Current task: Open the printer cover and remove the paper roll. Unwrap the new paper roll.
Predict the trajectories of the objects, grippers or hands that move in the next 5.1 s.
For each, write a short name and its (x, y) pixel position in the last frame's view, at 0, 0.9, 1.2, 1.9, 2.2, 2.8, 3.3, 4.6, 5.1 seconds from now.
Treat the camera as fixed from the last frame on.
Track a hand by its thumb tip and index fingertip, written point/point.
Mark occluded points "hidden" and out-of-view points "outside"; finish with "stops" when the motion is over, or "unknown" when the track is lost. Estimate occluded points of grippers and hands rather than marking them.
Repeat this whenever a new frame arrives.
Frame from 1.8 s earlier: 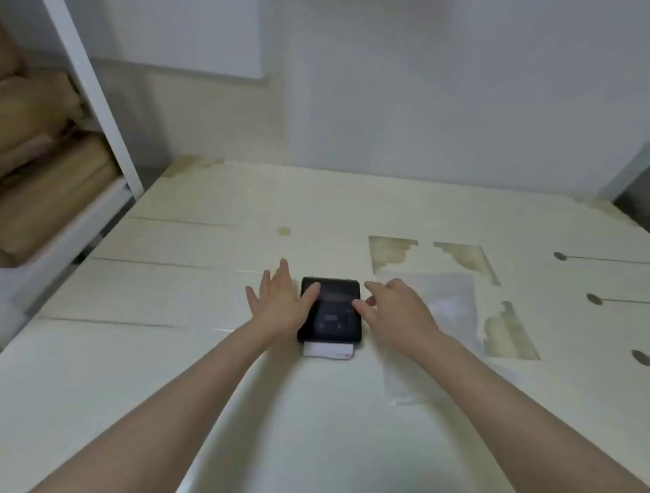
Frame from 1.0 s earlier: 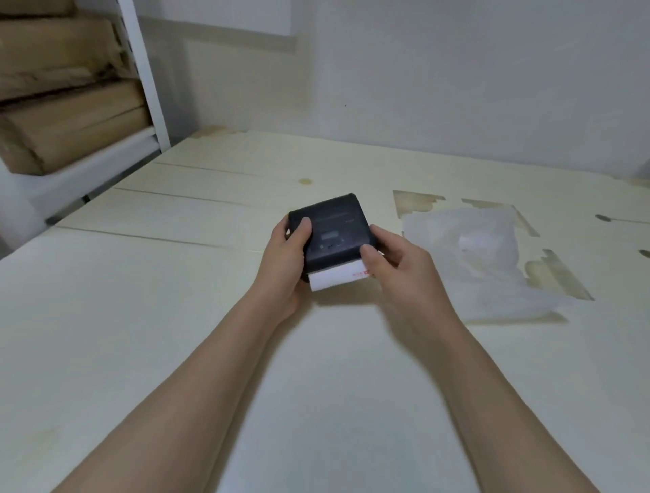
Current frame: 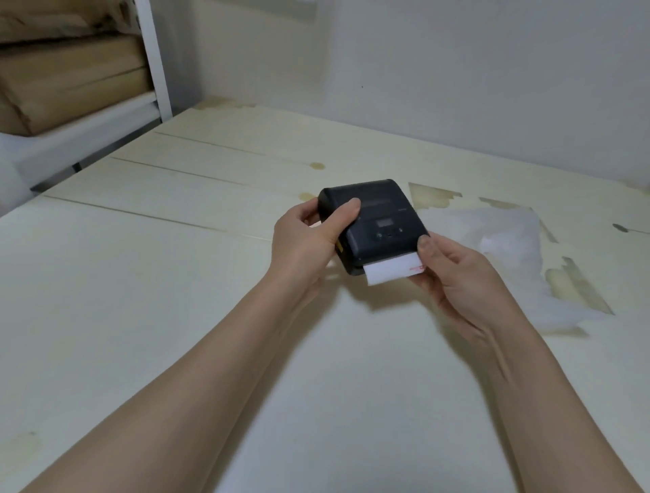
black portable printer: (374, 224) (371, 246) (375, 238) (375, 227) (384, 237) stops
old white label paper: (393, 268) (387, 280) (387, 280) (390, 262) (444, 271) (643, 322) outside stops
translucent plastic bag: (503, 262) (503, 262) (503, 262) (503, 262) (503, 262) (480, 253) (470, 248) (485, 276) (492, 295)
left hand: (360, 202)/(335, 199) (354, 273)/(335, 193) (354, 180)/(349, 207) (355, 141)/(335, 184) (374, 185)/(312, 171) (541, 324)/(548, 302) (615, 302)/(594, 300) (516, 246)/(480, 207) (527, 239)/(513, 258)
right hand: (420, 238)/(400, 227) (423, 241)/(412, 267) (421, 235)/(404, 238) (375, 281)/(369, 254) (430, 267)/(416, 260) (608, 339)/(598, 323) (606, 312)/(597, 305) (568, 246)/(595, 229) (546, 248)/(586, 227)

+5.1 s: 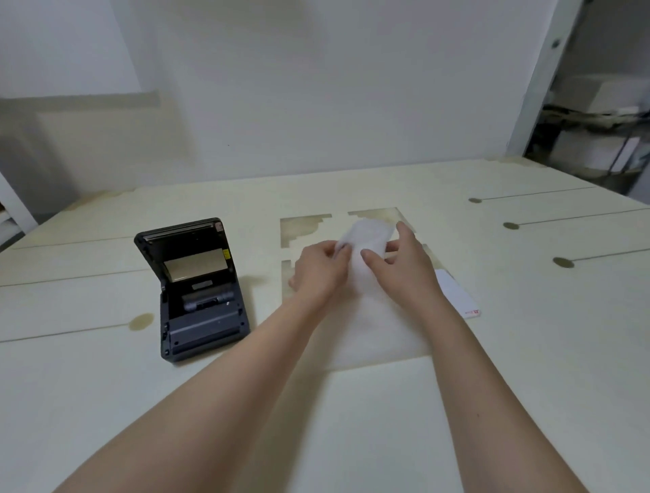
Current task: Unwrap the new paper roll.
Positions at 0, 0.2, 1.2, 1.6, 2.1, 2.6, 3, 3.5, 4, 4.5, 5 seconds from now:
translucent plastic bag: (366, 300) (362, 294) (358, 277) (359, 286) (356, 278) (363, 276) (361, 285) (368, 282) (372, 281) (361, 272) (347, 271)
new white paper roll: hidden hidden (360, 271) (364, 281) (360, 278) (366, 279) (366, 289) (370, 295) (376, 299) (359, 294) (345, 294)
left hand: (349, 245)/(344, 266) (341, 227)/(351, 236) (340, 249)/(337, 232) (350, 273)/(347, 278) (346, 264)/(336, 271) (345, 267)/(346, 281) (360, 275)/(357, 286) (337, 285)/(336, 272) (351, 272)/(355, 268) (347, 311)/(342, 254) (354, 322)/(339, 276)
right hand: (363, 249)/(399, 218) (360, 252)/(369, 232) (376, 255)/(373, 262) (377, 247)/(386, 245) (374, 246)/(390, 227) (391, 250)/(412, 229) (396, 271)/(405, 246) (426, 290)/(414, 251) (410, 278)/(400, 268) (403, 302)/(368, 250) (348, 304)/(345, 276)

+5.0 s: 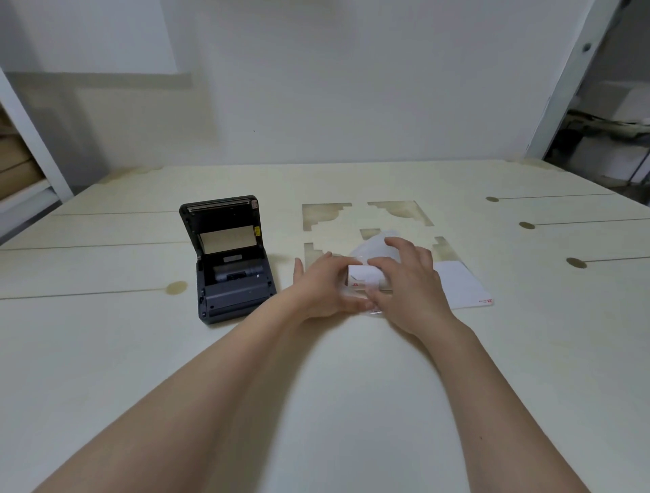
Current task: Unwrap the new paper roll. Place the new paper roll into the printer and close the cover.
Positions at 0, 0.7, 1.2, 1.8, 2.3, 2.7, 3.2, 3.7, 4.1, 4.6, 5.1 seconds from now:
translucent plastic bag: (371, 254) (367, 241) (354, 244) (351, 248) (354, 242) (324, 246) stops
new white paper roll: (366, 276) (366, 262) (343, 270) (309, 269) (283, 263) (282, 266) (237, 263) (220, 246) (230, 254) (231, 262) (233, 264)
left hand: (374, 302)/(361, 259) (342, 235)/(349, 221) (335, 260)/(333, 239) (290, 260)/(286, 244) (260, 256)/(257, 241) (264, 257)/(262, 241) (197, 234)/(204, 212) (202, 269)/(204, 236) (207, 266)/(215, 242) (209, 272)/(213, 256) (235, 310)/(223, 252)
right hand: (369, 285)/(367, 260) (365, 268)/(371, 250) (348, 275)/(352, 262) (395, 240)/(389, 238) (381, 265)/(383, 268) (300, 249)/(297, 235) (233, 275)/(234, 214) (227, 249)/(231, 216) (238, 257)/(242, 235) (245, 265)/(241, 250) (255, 266)/(248, 261)

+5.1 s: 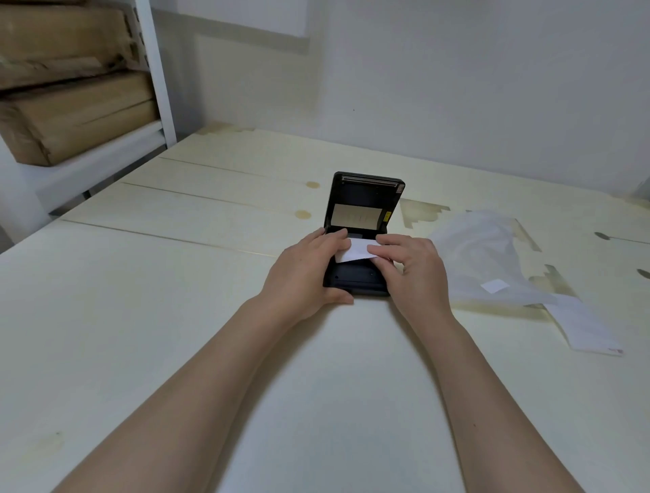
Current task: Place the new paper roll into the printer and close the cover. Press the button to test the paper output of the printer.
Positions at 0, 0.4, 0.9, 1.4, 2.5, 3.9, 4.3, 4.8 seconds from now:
black portable printer: (359, 244) (359, 244) (359, 244) (359, 244) (360, 248) (369, 258) (385, 247) (364, 233)
new white paper roll: (356, 250) (360, 256) (360, 265) (361, 271) (362, 284) (356, 305) (354, 283) (325, 202)
left hand: (354, 297)/(347, 235) (353, 293)/(348, 249) (364, 306)/(350, 239) (359, 273)/(347, 248) (353, 285)/(334, 195) (338, 262)/(344, 230) (342, 241)/(298, 209) (329, 226)/(335, 211)
right hand: (378, 256)/(370, 249) (379, 271)/(370, 263) (379, 289)/(370, 283) (380, 297)/(370, 293) (396, 250)/(387, 235) (398, 228)/(397, 232) (419, 227)/(409, 231) (377, 254)/(384, 229)

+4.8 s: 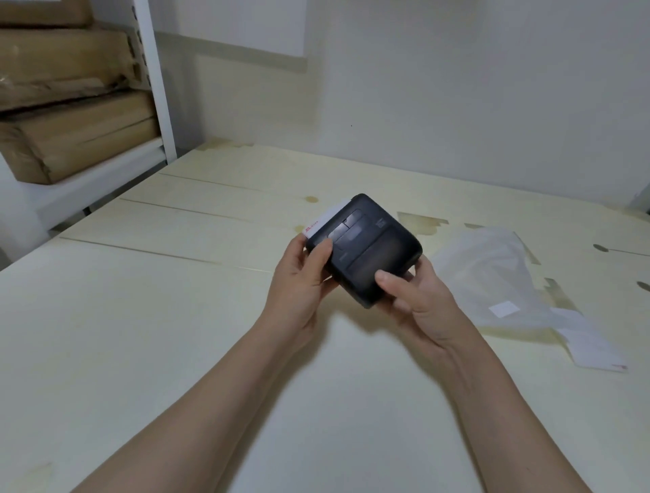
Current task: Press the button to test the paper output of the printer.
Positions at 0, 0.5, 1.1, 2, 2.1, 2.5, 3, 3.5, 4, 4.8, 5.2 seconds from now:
black portable printer: (364, 250) (379, 275) (356, 278) (362, 270) (360, 269) (356, 256) (369, 262) (368, 264) (361, 258) stops
new white paper roll: (324, 219) (364, 224) (342, 231) (345, 217) (343, 219) (303, 239) (355, 304) (373, 310) (362, 302) stops
left hand: (329, 242)/(335, 227) (348, 250)/(349, 227) (318, 236)/(326, 225) (333, 238)/(328, 223) (333, 238)/(327, 223) (315, 235)/(303, 232) (341, 256)/(327, 240) (363, 286)/(346, 242) (347, 274)/(339, 239) (347, 269)/(338, 233) (347, 270)/(336, 233)
right hand: (377, 271)/(383, 245) (442, 242)/(423, 282) (385, 246)/(368, 267) (417, 241)/(400, 272) (411, 240)/(393, 269) (369, 254)/(379, 254) (413, 240)/(388, 248) (399, 252)/(390, 245) (402, 249)/(380, 248) (396, 254)/(378, 244) (397, 254)/(378, 244)

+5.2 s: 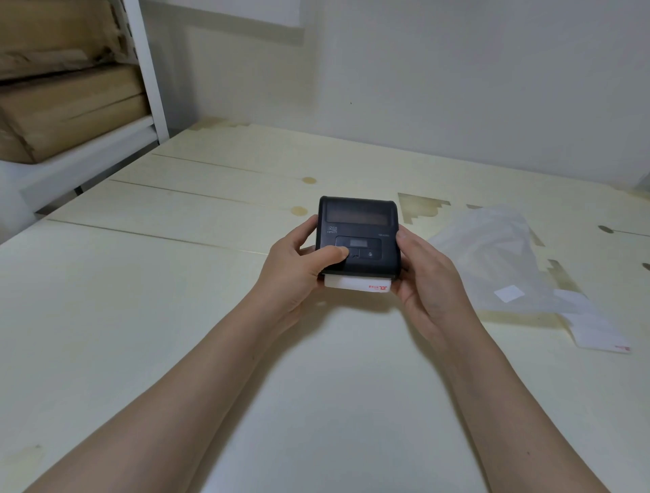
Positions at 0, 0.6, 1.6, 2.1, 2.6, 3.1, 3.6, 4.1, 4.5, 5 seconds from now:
black portable printer: (357, 237) (358, 237) (360, 235) (361, 235) (361, 235) (345, 227) (339, 224) (340, 238) stops
new white paper roll: (357, 284) (358, 283) (358, 284) (359, 284) (359, 285) (347, 276) (346, 286) (351, 306) (345, 310) (342, 311)
left hand: (345, 251)/(334, 212) (345, 251)/(337, 213) (328, 235)/(339, 207) (329, 232)/(332, 205) (329, 232)/(333, 206) (314, 224)/(313, 204) (310, 222)/(302, 203) (315, 230)/(317, 213) (308, 231)/(312, 216) (321, 237)/(301, 202)
right hand: (397, 235)/(377, 224) (394, 238)/(379, 226) (376, 261)/(386, 221) (378, 261)/(388, 221) (376, 262)/(387, 223) (421, 214)/(404, 215) (421, 216)/(402, 221) (407, 227)/(393, 230) (403, 229)/(390, 231) (428, 220)/(409, 232)

